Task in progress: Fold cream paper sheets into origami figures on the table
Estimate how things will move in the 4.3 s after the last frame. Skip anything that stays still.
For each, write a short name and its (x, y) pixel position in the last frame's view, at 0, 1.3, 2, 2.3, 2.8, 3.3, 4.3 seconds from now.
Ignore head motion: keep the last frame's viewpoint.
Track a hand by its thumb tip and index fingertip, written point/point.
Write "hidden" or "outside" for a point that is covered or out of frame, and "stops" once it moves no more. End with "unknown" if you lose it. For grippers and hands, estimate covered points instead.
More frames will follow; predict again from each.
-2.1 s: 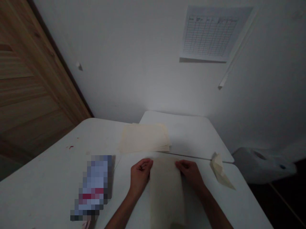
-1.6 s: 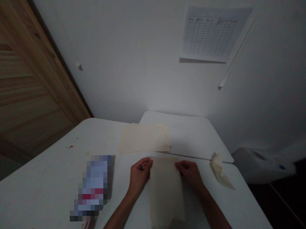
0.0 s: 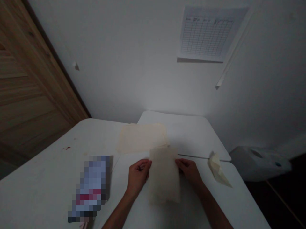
cream paper sheet: (164, 175) (163, 168) (164, 172) stops
left hand: (153, 161)/(152, 164) (151, 160)/(151, 163) (154, 164)/(153, 170) (153, 163)/(152, 170) (153, 163)/(152, 170) (161, 189)/(165, 179) (160, 222)/(161, 198)
right hand: (176, 160)/(172, 163) (175, 161)/(173, 166) (175, 167)/(172, 167) (175, 174)/(173, 172) (177, 193)/(174, 170) (178, 199)/(174, 171) (178, 199)/(174, 171)

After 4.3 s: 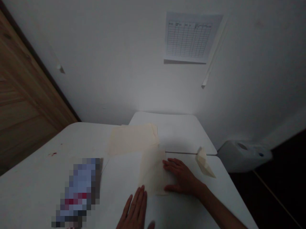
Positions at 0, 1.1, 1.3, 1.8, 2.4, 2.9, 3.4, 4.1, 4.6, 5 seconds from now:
cream paper sheet: (153, 172) (153, 172) (153, 173) (153, 176) (151, 179) (152, 180) (152, 180) (157, 178) stops
left hand: (150, 218)/(150, 194) (136, 207)/(141, 191) (140, 209)/(145, 192) (151, 202)/(150, 183) (147, 197)/(146, 176) (146, 190)/(146, 172) unknown

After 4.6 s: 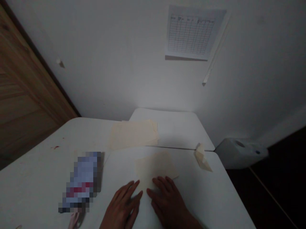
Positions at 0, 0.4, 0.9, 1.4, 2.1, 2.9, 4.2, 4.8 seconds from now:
cream paper sheet: (156, 172) (156, 172) (158, 173) (158, 173) (158, 173) (158, 173) (159, 179) (160, 183)
left hand: (137, 204)/(144, 192) (137, 205)/(144, 192) (141, 190)/(144, 187) (143, 185)/(147, 174) (150, 180)/(153, 171) (147, 175)/(146, 160) (160, 199)/(159, 201) (140, 201)/(151, 191)
right hand: (155, 203)/(148, 191) (176, 190)/(170, 179) (165, 184)/(159, 172) (149, 189)/(147, 171) (166, 176)/(166, 161) (167, 176)/(166, 161) (171, 192)/(165, 190) (175, 189)/(170, 189)

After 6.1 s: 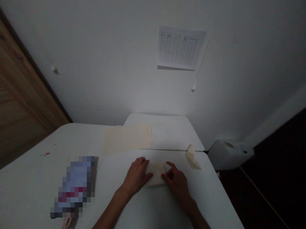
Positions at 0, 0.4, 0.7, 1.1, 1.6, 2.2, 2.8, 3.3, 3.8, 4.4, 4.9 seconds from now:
cream paper sheet: (153, 175) (153, 175) (157, 170) (158, 187) (159, 192) (159, 192) (159, 192) (159, 192) (159, 192) (160, 198) (158, 194)
left hand: (150, 174)/(150, 162) (150, 172)/(150, 173) (154, 168)/(153, 171) (152, 171)/(151, 170) (153, 172)/(152, 175) (153, 172)/(152, 171) (152, 172)/(151, 171) (152, 172)/(151, 172) (151, 172)/(151, 172) (153, 174)/(154, 175) (151, 172)/(151, 173)
right hand: (164, 174)/(166, 163) (166, 172)/(168, 163) (166, 165)/(169, 157) (162, 172)/(164, 163) (161, 174)/(162, 165) (161, 173)/(163, 165) (160, 173)/(163, 165) (160, 173)/(163, 165) (160, 174)/(163, 165) (161, 174)/(163, 166) (164, 171)/(167, 165)

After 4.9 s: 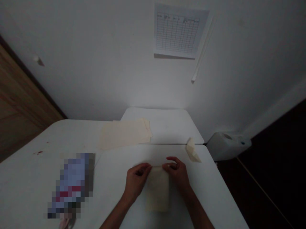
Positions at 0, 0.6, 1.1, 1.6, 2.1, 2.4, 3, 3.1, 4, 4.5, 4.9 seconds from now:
cream paper sheet: (158, 188) (159, 189) (158, 183) (158, 174) (158, 173) (158, 174) (158, 176) stops
left hand: (151, 167)/(151, 168) (151, 166)/(151, 167) (149, 164)/(151, 164) (150, 160)/(151, 161) (149, 160)/(150, 161) (150, 160)/(151, 161) (150, 160)/(151, 161) (150, 160)/(150, 161) (149, 159)/(150, 159) (163, 194)/(169, 176) (155, 206)/(160, 184)
right hand: (163, 166)/(166, 159) (165, 164)/(166, 162) (165, 163)/(165, 159) (165, 159)/(163, 157) (167, 163)/(165, 160) (168, 168)/(165, 159) (167, 181)/(166, 159) (167, 184)/(166, 159) (169, 198)/(166, 160) stops

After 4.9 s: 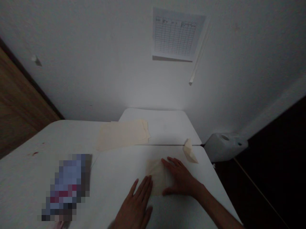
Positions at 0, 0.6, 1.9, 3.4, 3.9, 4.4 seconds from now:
cream paper sheet: (156, 177) (156, 177) (156, 177) (154, 179) (155, 175) (154, 167)
left hand: (151, 207)/(157, 185) (159, 177)/(161, 163) (150, 177)/(152, 163) (147, 167)/(148, 164) (150, 161)/(153, 162) (142, 186)/(149, 184)
right hand: (165, 200)/(163, 161) (165, 197)/(163, 160) (164, 176)/(162, 163) (159, 173)/(160, 163) (160, 158)/(161, 158) (168, 163)/(172, 156)

